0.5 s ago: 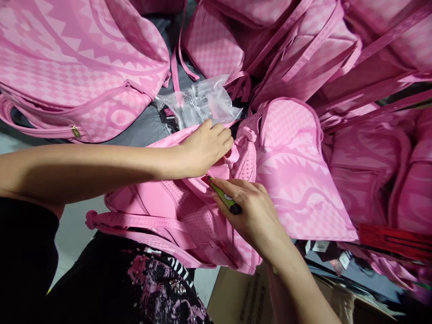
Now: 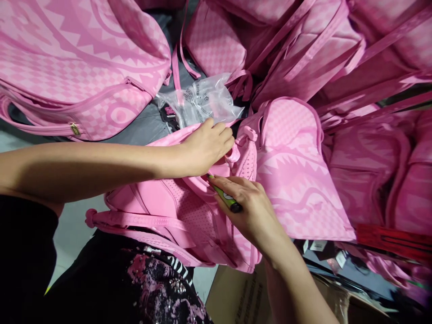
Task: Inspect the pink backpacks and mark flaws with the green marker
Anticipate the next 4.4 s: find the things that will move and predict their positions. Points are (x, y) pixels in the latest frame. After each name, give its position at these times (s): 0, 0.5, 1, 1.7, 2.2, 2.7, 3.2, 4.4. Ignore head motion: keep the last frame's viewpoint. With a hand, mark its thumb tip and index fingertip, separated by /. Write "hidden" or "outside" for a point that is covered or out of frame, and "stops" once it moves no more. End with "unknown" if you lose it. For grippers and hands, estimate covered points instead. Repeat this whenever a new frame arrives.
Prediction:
green marker: (225, 195) (228, 195) (222, 193) (207, 188) (209, 186) (205, 179) (202, 174) (203, 173)
pink shark-print backpack: (184, 205) (184, 205) (183, 203) (200, 217) (203, 216) (203, 213) (200, 209) (198, 203)
left hand: (214, 157)/(227, 141) (212, 155)/(226, 141) (212, 154)/(226, 140) (184, 154)/(234, 127) (192, 148)/(229, 132) (185, 150)/(227, 127) (186, 148)/(224, 128) (183, 148)/(219, 124)
right hand: (215, 191)/(205, 181) (217, 192)/(204, 183) (213, 191)/(204, 182) (201, 187)/(196, 170) (203, 185)/(197, 169) (198, 178)/(196, 163) (197, 173)/(195, 161) (200, 172)/(195, 160)

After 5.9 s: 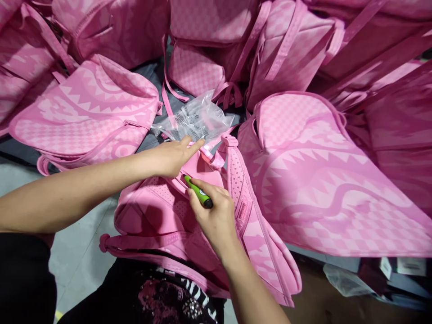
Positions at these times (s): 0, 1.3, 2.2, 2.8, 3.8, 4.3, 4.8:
green marker: (198, 193) (215, 158) (218, 152) (149, 243) (204, 215) (180, 215) hidden
pink shark-print backpack: (200, 223) (173, 220) (188, 218) (181, 225) (197, 220) (191, 218) (184, 211)
left hand: (178, 165)/(203, 140) (118, 181)/(128, 158) (129, 183)/(134, 153) (111, 230)/(114, 231) (131, 211)/(121, 190) (128, 212)/(119, 190) (126, 210)/(118, 192)
right hand: (186, 187)/(184, 176) (195, 158)/(195, 158) (202, 145)/(185, 140) (149, 228)/(125, 228) (162, 213)/(162, 214) (134, 211)/(136, 203) unknown

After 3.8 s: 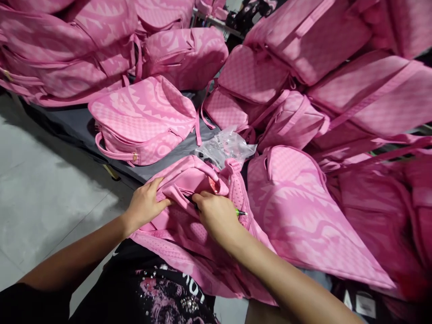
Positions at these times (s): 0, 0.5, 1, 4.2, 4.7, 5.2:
green marker: (238, 212) (223, 207) hidden hidden hidden hidden
pink shark-print backpack: (199, 229) (195, 227) (190, 219) (314, 203) stops
pink shark-print backpack: (143, 120) (143, 120) (143, 120) (143, 120) (142, 113) (138, 154)
left hand: (166, 199)/(163, 180) (165, 199)/(162, 179) (167, 196)/(160, 180) (178, 147)/(175, 122) (166, 138)/(164, 131) (73, 97)/(82, 105)
right hand: (202, 205)/(197, 206) (186, 195)/(182, 192) unknown

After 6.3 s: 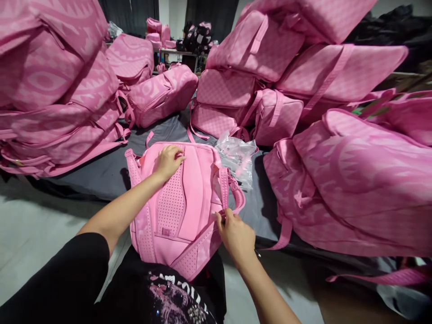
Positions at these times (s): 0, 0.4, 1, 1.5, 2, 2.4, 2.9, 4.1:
green marker: (223, 221) (224, 221) (224, 222) (221, 221) (244, 212) (218, 199) (223, 201) (220, 200)
pink shark-print backpack: (179, 205) (179, 204) (181, 199) (177, 200) (188, 177) (181, 183) (177, 188) (178, 180)
left hand: (183, 159)/(183, 157) (185, 155)/(186, 155) (208, 188)/(203, 177) (197, 170)/(188, 159) (223, 237)/(216, 225) (195, 192)/(192, 183) (199, 195)/(197, 187) (201, 193)/(196, 189)
right hand: (218, 215)/(224, 217) (218, 214)/(225, 216) (217, 214)/(224, 216) (214, 215)/(220, 218) (236, 195)/(241, 185) (209, 190)/(204, 189) (211, 188)/(209, 196) (206, 190)/(204, 194)

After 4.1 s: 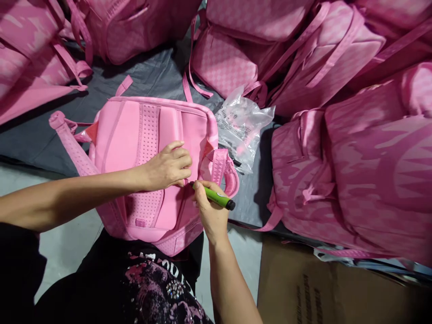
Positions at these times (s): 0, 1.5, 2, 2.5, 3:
green marker: (214, 196) (216, 274) (200, 216) (218, 223) (226, 209)
pink shark-print backpack: (154, 171) (160, 284) (177, 239) (178, 232) (176, 224)
left hand: (189, 182)/(183, 175) (181, 211)/(183, 200) (187, 161)/(208, 128) (183, 174)/(225, 134) (189, 164)/(220, 132)
right hand: (196, 182)/(193, 183) (201, 241)/(198, 231) (187, 197)/(190, 183) (197, 210)/(194, 190) (209, 196)/(211, 178)

